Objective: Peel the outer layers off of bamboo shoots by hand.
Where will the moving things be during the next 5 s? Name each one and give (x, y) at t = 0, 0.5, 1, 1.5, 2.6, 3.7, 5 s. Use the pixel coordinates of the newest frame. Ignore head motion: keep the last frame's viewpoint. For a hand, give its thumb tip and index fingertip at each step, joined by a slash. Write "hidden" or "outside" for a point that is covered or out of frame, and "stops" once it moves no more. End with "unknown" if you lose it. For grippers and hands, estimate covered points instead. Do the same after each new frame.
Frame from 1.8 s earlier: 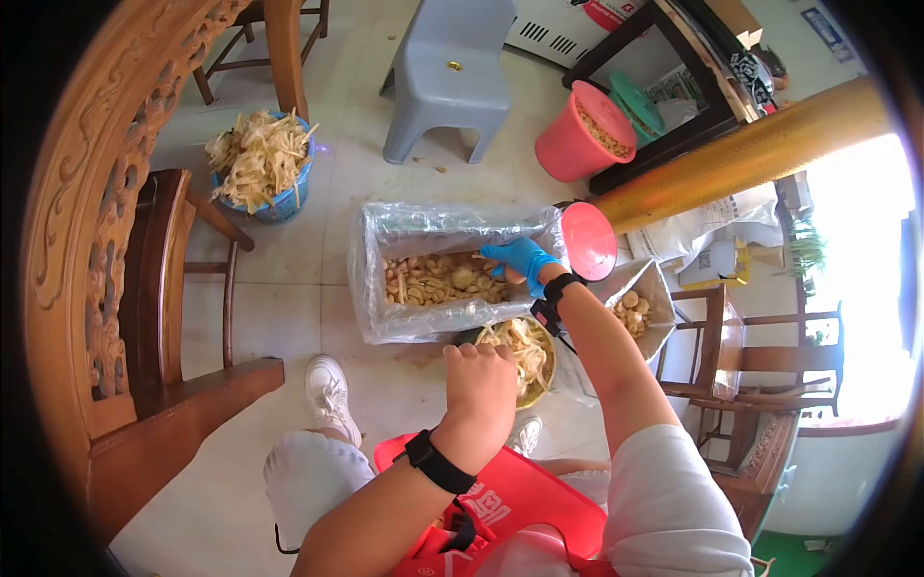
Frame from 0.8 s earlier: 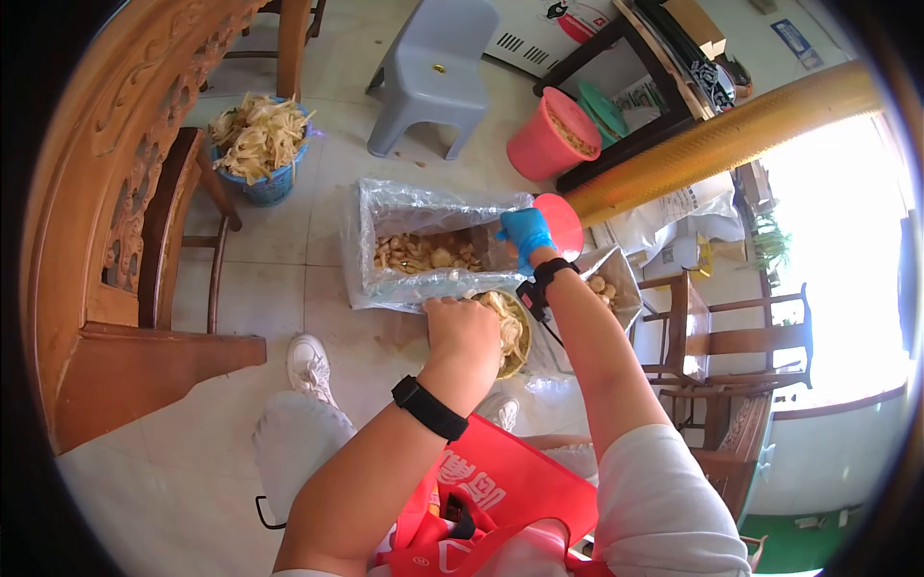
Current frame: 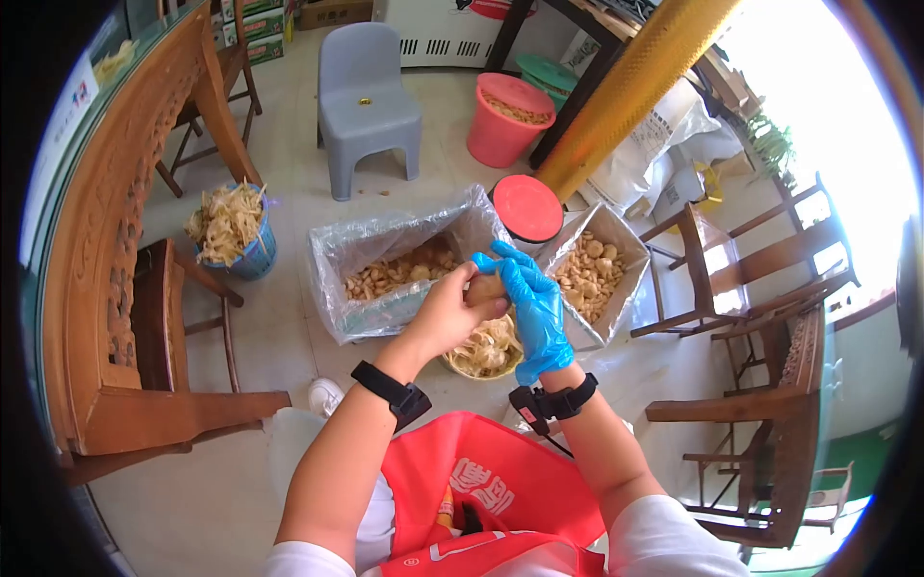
pale tan bulb-shaped shoot with layered husk: (487, 290) (495, 291) (497, 285) (492, 292) (496, 278) (480, 318) (508, 293)
left hand: (509, 313)/(496, 273) (510, 299)/(496, 274) (502, 280)/(503, 265) (499, 277)/(497, 270) (478, 236)/(485, 229) (479, 289)/(483, 283) (494, 266)/(514, 277)
right hand: (505, 266)/(490, 257) (512, 268)/(505, 272) (510, 271)/(506, 270) (509, 271)/(500, 281) (553, 279)/(528, 273) (513, 293)/(503, 337) (537, 284)/(530, 306)

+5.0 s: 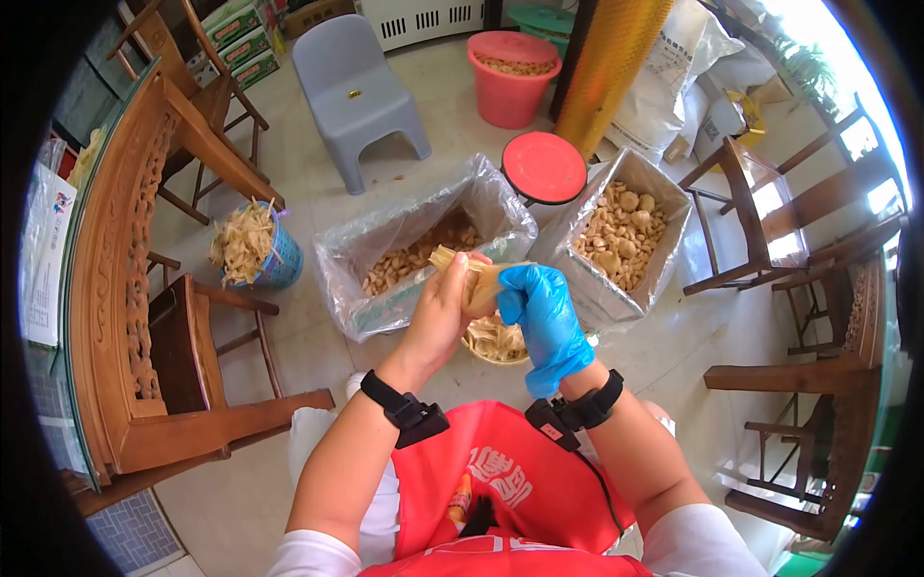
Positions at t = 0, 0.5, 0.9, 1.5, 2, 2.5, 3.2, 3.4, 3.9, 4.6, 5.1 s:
pale tan bulb-shaped shoot with layered husk: (478, 287) (468, 279) (468, 275) (451, 259) (479, 271) (491, 273) (496, 277) (497, 274) (488, 262) (485, 273) (479, 280)
left hand: (458, 257)/(489, 264) (449, 252)/(475, 258) (480, 266)/(464, 255) (476, 268)/(459, 247) (498, 285)/(496, 266) (494, 272)/(501, 256) (493, 274)/(505, 264) (482, 272)/(507, 268) (502, 268)/(491, 250) (479, 253)/(501, 261) (472, 252)/(493, 262)
right hand: (509, 273)/(503, 300) (521, 255)/(510, 273) (510, 257)/(507, 254) (490, 273)/(492, 258) (498, 257)/(493, 256) (521, 243)/(505, 249) (529, 250)/(505, 253) (531, 249)/(504, 251) (516, 245)/(514, 266) (546, 226)/(525, 226) (479, 264)/(498, 261)

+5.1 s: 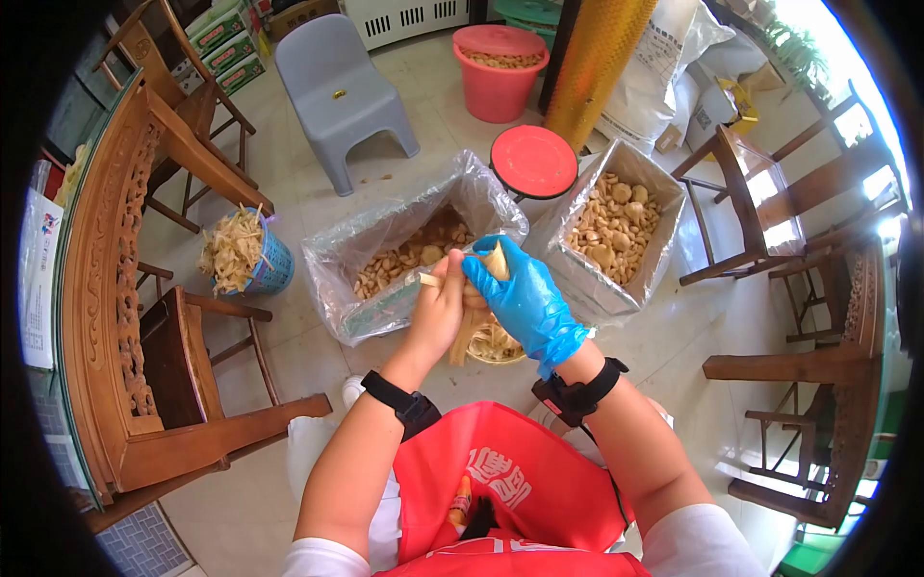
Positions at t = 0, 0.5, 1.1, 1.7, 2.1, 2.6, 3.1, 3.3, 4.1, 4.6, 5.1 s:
pale tan bulb-shaped shoot with layered husk: (468, 283) (477, 278) (499, 296) (394, 259) (422, 275) (420, 266) (426, 261) (425, 262) (437, 263) (433, 262) (441, 265)
left hand: (458, 254)/(482, 263) (498, 276)/(494, 261) (517, 305)/(503, 261) (420, 249)/(396, 237) (413, 241)/(417, 248) (415, 238)/(411, 241) (437, 247)/(428, 232) (447, 256)/(430, 238) (420, 247)/(443, 248) (402, 239)/(438, 240) (422, 246)/(456, 254)
right hand: (467, 266)/(487, 261) (498, 240)/(490, 256) (486, 273)/(474, 279) (528, 241)/(535, 249) (472, 287)/(482, 255) (454, 294)/(467, 277) (463, 268)/(467, 253) (460, 271)/(466, 257) (456, 288)/(454, 270) (471, 265)/(465, 267) (451, 293)/(452, 282)

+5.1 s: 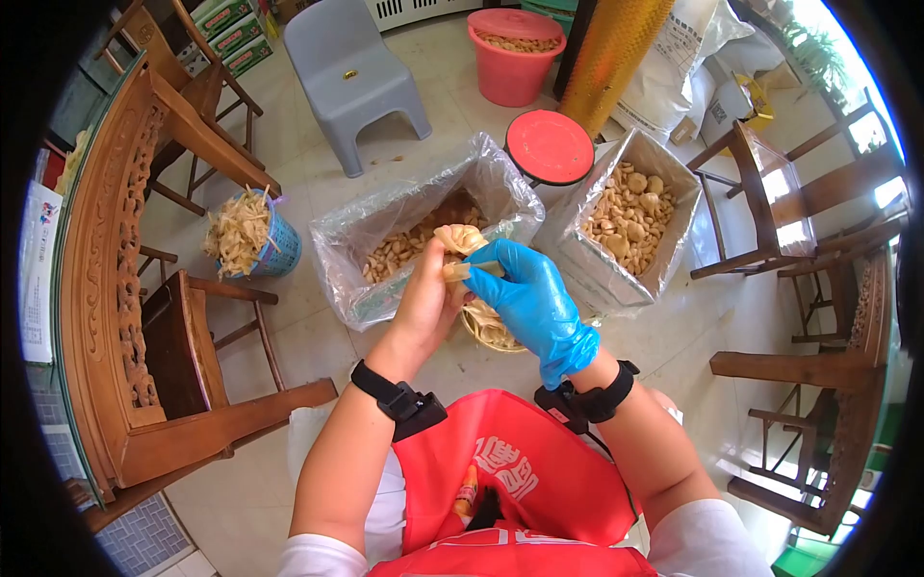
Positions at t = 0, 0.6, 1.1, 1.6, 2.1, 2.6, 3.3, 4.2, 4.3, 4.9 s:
pale tan bulb-shaped shoot with layered husk: (459, 251) (458, 251) (438, 245) (443, 253) (438, 248) (441, 249) (455, 246) (466, 253) (473, 253) (435, 259)
left hand: (440, 230)/(475, 240) (438, 221)/(472, 227) (403, 208)/(446, 210) (423, 222)/(450, 228) (418, 215)/(436, 222) (422, 220)/(446, 230) (456, 229)/(444, 217) (457, 234)/(472, 241) (459, 227)/(475, 238) (415, 222)/(436, 240)
right hand: (471, 280)/(471, 269) (469, 271)/(466, 271) (514, 246)/(508, 248) (492, 281)/(502, 280) (525, 263)/(530, 269) (455, 291)/(474, 285) (493, 274)/(510, 290) (475, 280)/(470, 307) (479, 284)/(481, 304) (521, 266)/(537, 274)

